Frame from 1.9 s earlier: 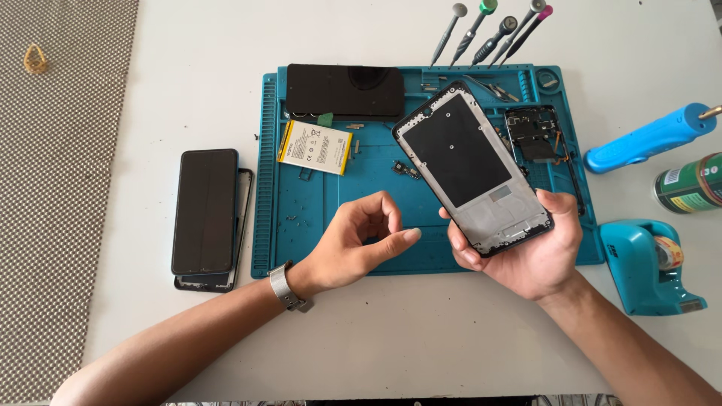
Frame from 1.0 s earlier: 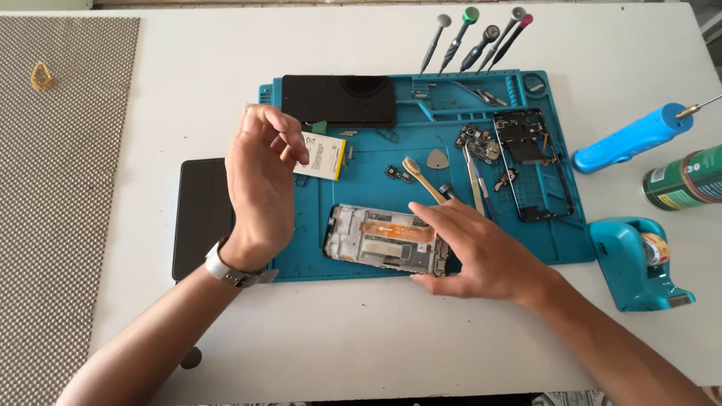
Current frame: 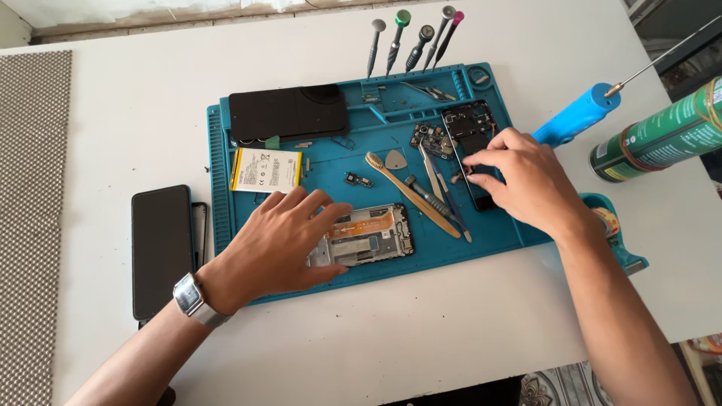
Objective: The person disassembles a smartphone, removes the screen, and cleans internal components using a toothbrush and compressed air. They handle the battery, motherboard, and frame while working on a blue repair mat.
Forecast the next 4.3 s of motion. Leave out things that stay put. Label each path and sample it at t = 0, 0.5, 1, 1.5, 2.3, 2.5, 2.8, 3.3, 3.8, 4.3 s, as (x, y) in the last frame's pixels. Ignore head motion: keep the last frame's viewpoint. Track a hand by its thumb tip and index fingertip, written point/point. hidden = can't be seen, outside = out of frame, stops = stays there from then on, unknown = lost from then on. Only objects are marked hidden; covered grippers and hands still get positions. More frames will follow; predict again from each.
black phone rear frame: (477, 152) (476, 153) (465, 155) (455, 162) (481, 180) (472, 186) (472, 186) (470, 182) (468, 184) (496, 141)
dark gray precision screwdriver: (432, 201) (432, 201) (432, 201) (432, 201) (474, 211) (482, 218) (479, 205) (490, 176) (500, 156) (511, 133)
left hand: (344, 273)/(344, 211) (340, 274)/(344, 214) (336, 268)/(335, 198) (277, 203)/(267, 186) (323, 261)/(321, 221) stops
right hand: (472, 181)/(470, 164) (474, 189)/(481, 183) (471, 189)/(484, 184) (436, 203)/(440, 196) (483, 158)/(491, 155) (468, 200)/(490, 199) (480, 215)/(492, 208) (459, 226)/(515, 189) (453, 223)/(515, 162) (468, 181)/(528, 145)

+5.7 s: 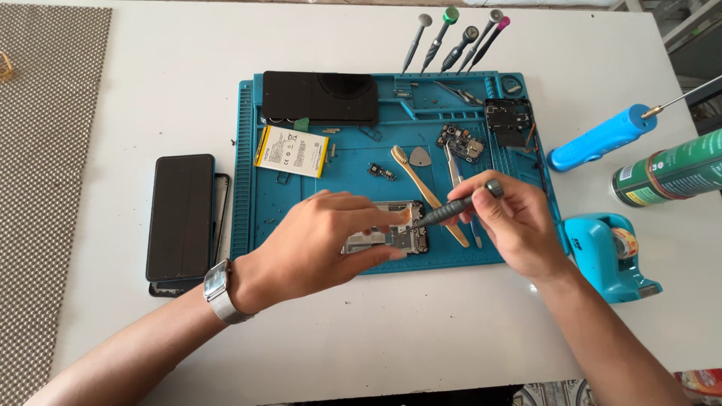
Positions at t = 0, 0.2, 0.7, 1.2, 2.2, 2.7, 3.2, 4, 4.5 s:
dark gray precision screwdriver: (453, 209) (451, 202) (573, 140) (501, 187) (480, 231) (468, 258) (487, 217) (451, 216) (456, 223)
small black and silver phone part: (495, 188) (495, 188) (495, 188) (470, 204) (415, 239) (404, 230) (436, 221) (420, 225) (425, 229)
left hand: (392, 260)/(400, 225) (374, 235)/(376, 223) (267, 229)/(253, 219) (312, 259)/(295, 249) (405, 261)/(401, 214) (395, 242)/(389, 230) (407, 235)/(407, 215) (413, 272)/(420, 245) (412, 272)/(414, 244)
right hand: (478, 191)/(455, 201) (483, 184)/(458, 192) (548, 137)/(545, 143) (488, 192)/(486, 180) (450, 254)/(433, 250) (436, 253)/(423, 235) (456, 225)/(443, 215) (425, 225)/(423, 206) (436, 252)/(426, 213)

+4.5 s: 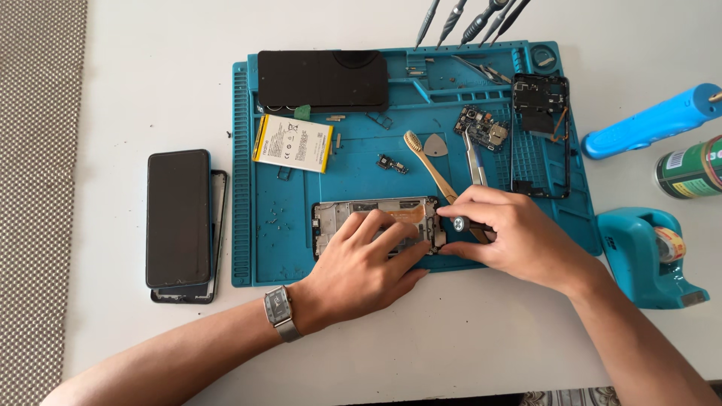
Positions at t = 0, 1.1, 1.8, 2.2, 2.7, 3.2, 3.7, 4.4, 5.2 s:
dark gray precision screwdriver: (469, 226) (465, 227) (496, 214) (424, 198) (401, 167) (481, 202) (477, 208) stops
small black camera module with flex cable: (391, 164) (391, 164) (391, 164) (391, 164) (386, 174) (445, 216) (433, 208) (425, 215) (404, 212)
small black and silver phone part: (435, 231) (433, 234) hidden hidden hidden hidden hidden hidden (395, 220)
left hand: (421, 277)/(423, 247) (420, 275)/(432, 246) (407, 281)/(427, 269) (405, 288)/(422, 275) (388, 256)/(404, 241) (403, 254)/(398, 217) (418, 265)/(423, 214) (419, 251)/(415, 208) (399, 234)/(404, 224)
right hand: (446, 256)/(437, 214) (443, 259)/(435, 216) (458, 223)/(464, 203) (407, 194)/(403, 175) (385, 182)/(404, 171) (445, 220)/(445, 208) (444, 212)/(449, 201) (436, 219)/(434, 218) (576, 175)/(618, 161)

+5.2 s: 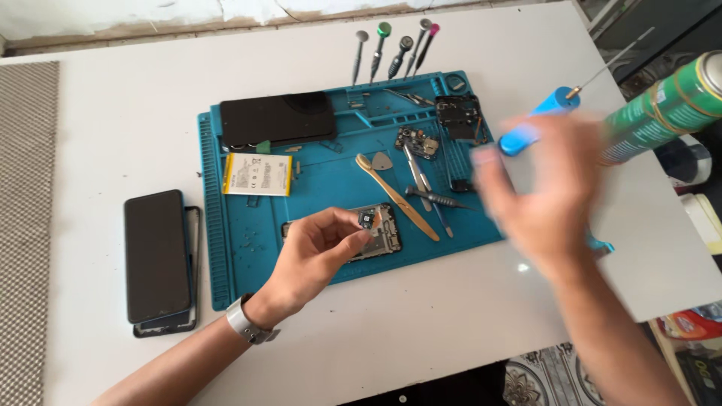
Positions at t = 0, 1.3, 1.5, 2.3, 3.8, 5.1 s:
small black camera module with flex cable: (368, 220) (340, 195) (332, 193) (341, 210) (361, 220) (353, 199)
green aerosol spray can: (660, 111) (437, 271) (404, 295) (410, 295) (430, 301) (677, 132)
left hand: (366, 238)/(369, 230) (321, 191)/(326, 186) (320, 196)/(326, 191) (329, 203)/(335, 202) (340, 242)/(351, 227) (335, 201)/(339, 197)
right hand: (493, 164)/(516, 148) (416, 276)/(433, 188) (379, 305)/(370, 227) (387, 307)/(379, 226) (407, 308)/(388, 228) (686, 102)/outside

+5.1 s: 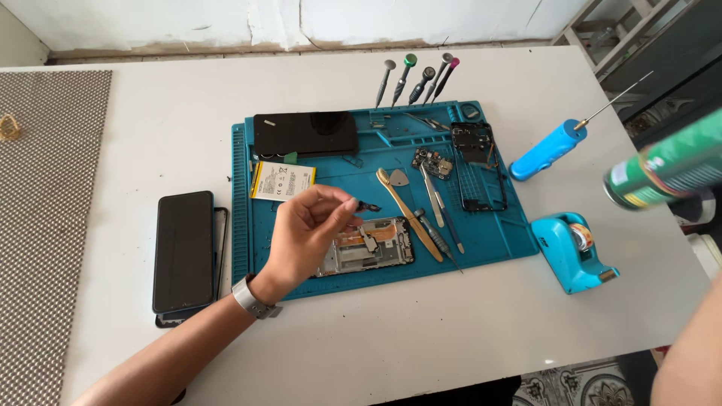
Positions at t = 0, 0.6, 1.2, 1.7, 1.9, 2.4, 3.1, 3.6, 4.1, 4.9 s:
green aerosol spray can: (671, 164) (630, 158) (617, 159) (583, 161) stops
bamboo toothbrush: (410, 214) (410, 214) (410, 214) (410, 214) (410, 214) (404, 221) (395, 200) (399, 219) (402, 231) (399, 234)
left hand: (351, 208)/(354, 204) (336, 198)/(341, 203) (346, 206)/(353, 200) (353, 218)/(355, 213) (355, 220)/(353, 209) (356, 221)/(361, 208) (356, 222)/(364, 204) (362, 241)/(366, 199) (359, 252)/(362, 212) (360, 251)/(365, 211)
right hand: (682, 139)/(719, 123) (645, 130)/(659, 122) (634, 150)/(645, 141) (604, 165)/(622, 151) (473, 206)/(480, 196) (396, 204)/(408, 203) (404, 198)/(400, 186) (402, 224)/(388, 208) (412, 241)/(398, 228) (410, 237)/(401, 233)

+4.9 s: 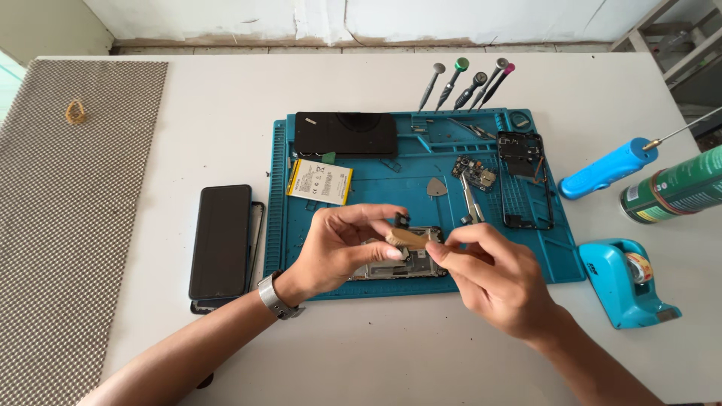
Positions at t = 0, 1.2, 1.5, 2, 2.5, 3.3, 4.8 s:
small black camera module with flex cable: (402, 223) (405, 224) (403, 230) (409, 244) (411, 253) (394, 246) (391, 223)
bamboo toothbrush: (446, 250) (461, 228) (443, 242) (467, 243) (450, 245) (441, 252) (459, 234)
left hand: (394, 256)/(403, 214) (396, 252)/(406, 217) (397, 251)/(403, 217) (395, 245)/(415, 247) (389, 236)/(414, 267) (378, 226)/(374, 270) (368, 218)/(390, 245)
right hand: (449, 247)/(440, 242) (456, 239)/(455, 234) (444, 243)/(440, 235) (440, 263)/(448, 228) (439, 254)/(428, 240) (440, 261)/(415, 240) (453, 242)/(439, 226)

